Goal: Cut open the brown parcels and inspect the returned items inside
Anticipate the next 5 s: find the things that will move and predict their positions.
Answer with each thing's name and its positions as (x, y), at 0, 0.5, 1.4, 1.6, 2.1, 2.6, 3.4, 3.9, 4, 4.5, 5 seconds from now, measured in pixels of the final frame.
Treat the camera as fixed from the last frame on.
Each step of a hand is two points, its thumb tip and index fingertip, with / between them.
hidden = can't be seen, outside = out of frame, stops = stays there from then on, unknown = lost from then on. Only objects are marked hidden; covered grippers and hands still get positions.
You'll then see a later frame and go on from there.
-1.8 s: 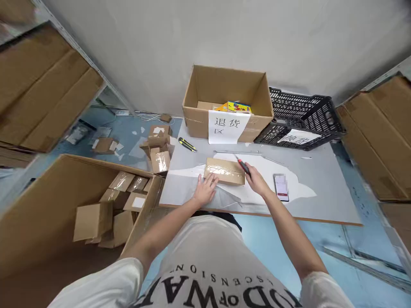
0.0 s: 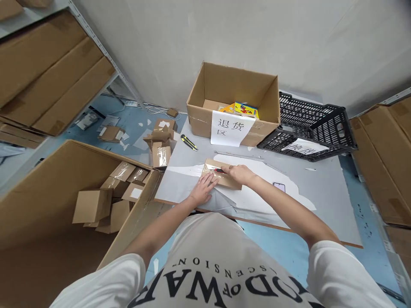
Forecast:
red and black utility knife: (220, 170) (230, 173) (218, 170) (218, 170) (235, 174) (259, 182) (259, 192) (254, 190) stops
right hand: (230, 174)/(222, 169) (241, 177)/(231, 171) (225, 175)/(217, 167) (226, 175)/(219, 168) (241, 177)/(232, 173) (270, 188)/(258, 180) (262, 197)/(263, 187) (257, 196)/(258, 186) stops

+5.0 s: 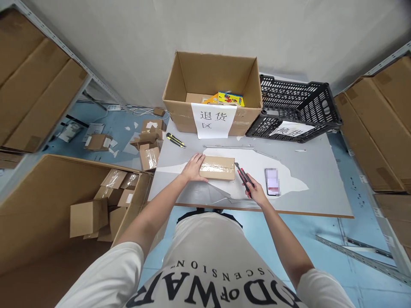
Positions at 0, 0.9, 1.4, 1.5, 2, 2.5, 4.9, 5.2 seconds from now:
red and black utility knife: (244, 177) (247, 180) (246, 187) (246, 187) (246, 196) (254, 184) (233, 144) (245, 168)
left hand: (208, 182)/(206, 156) (208, 181)/(207, 157) (208, 182)/(208, 157) (207, 182)/(208, 157) (208, 182)/(207, 157) (203, 165)/(202, 153) (205, 190)/(204, 189) (201, 160)/(202, 160)
right hand: (246, 182)/(247, 173) (250, 184)/(247, 175) (249, 191)/(247, 182) (249, 191)/(247, 182) (248, 201)/(247, 191) (257, 191)/(258, 183) (233, 151)/(236, 143) (245, 174)/(245, 167)

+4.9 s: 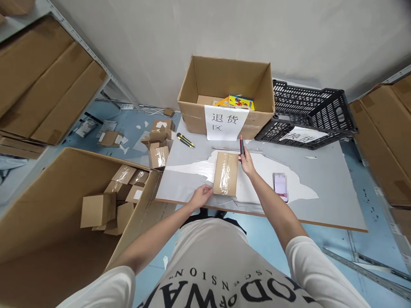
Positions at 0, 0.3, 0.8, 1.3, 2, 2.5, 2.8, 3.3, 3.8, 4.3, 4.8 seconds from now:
red and black utility knife: (242, 147) (257, 172) (246, 196) (248, 193) (250, 167) (256, 169) (258, 180) (254, 184) (255, 185) (253, 192) (253, 202)
left hand: (213, 191)/(212, 190) (210, 161)/(211, 161) (223, 155)/(223, 151) (218, 157)/(219, 154) (204, 176)/(203, 173) (201, 176)/(198, 171) (217, 179)/(212, 158) (222, 186)/(223, 159) stops
right hand: (242, 154)/(245, 146) (254, 178)/(254, 171) (244, 200)/(242, 197) (246, 196)/(244, 193) (249, 167)/(247, 163) (251, 172)/(249, 167) (254, 184)/(253, 179) (252, 191)/(254, 181) (254, 193)/(253, 183) (253, 198)/(252, 188) (252, 205)/(252, 195)

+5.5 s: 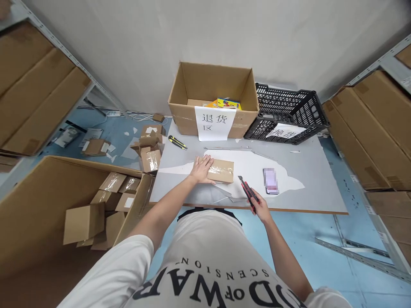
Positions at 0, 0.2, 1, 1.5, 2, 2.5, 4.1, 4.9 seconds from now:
red and black utility knife: (249, 192) (249, 185) (242, 174) (239, 181) stops
left hand: (215, 184)/(214, 159) (213, 184)/(212, 164) (207, 193)/(209, 175) (209, 197)/(209, 175) (207, 197)/(209, 175) (200, 187)/(206, 175) unknown
right hand: (251, 197)/(251, 188) (253, 191)/(255, 183) (239, 185)/(244, 177) (218, 170)/(217, 160) (222, 152)/(228, 158) (225, 155)/(228, 147) (219, 175)/(217, 175) (220, 183)/(231, 167)

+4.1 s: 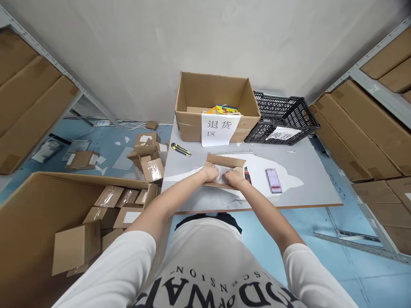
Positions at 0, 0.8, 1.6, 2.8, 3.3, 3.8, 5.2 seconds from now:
small brown cardboard parcel: (225, 172) (222, 171) (223, 169) (225, 170) (225, 173) (241, 177) (242, 171)
white foam wrapping sheet: (223, 174) (223, 174) (223, 174) hidden (221, 172) (236, 170) hidden
right hand: (230, 179)/(226, 179) (231, 186)/(239, 169) (235, 178)/(237, 169) unknown

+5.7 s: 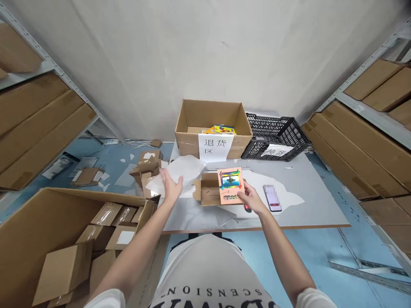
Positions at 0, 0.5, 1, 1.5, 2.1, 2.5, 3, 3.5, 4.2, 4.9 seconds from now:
white foam wrapping sheet: (178, 175) (181, 189) stops
pink booklet with tree picture: (231, 186) (231, 196) (226, 183) (229, 184) (218, 179) (221, 185) (223, 186) (227, 181) (218, 184) (221, 188)
left hand: (181, 176)/(167, 170) (223, 191)/(225, 189) (215, 189)/(217, 186) (221, 194)/(219, 184) (221, 191)/(222, 184) (214, 188)/(216, 180) (216, 188)/(218, 181) (224, 198)/(223, 186) (217, 196)/(220, 191) (213, 194)/(217, 189)
right hand: (238, 193)/(234, 183) (238, 183)/(233, 175) (235, 191)/(231, 186) (238, 189)/(236, 186) (221, 201)/(218, 188) (234, 193)/(232, 185) (235, 195)/(231, 191) (236, 193)/(234, 186) (219, 211)/(217, 196) (231, 198)/(226, 193)

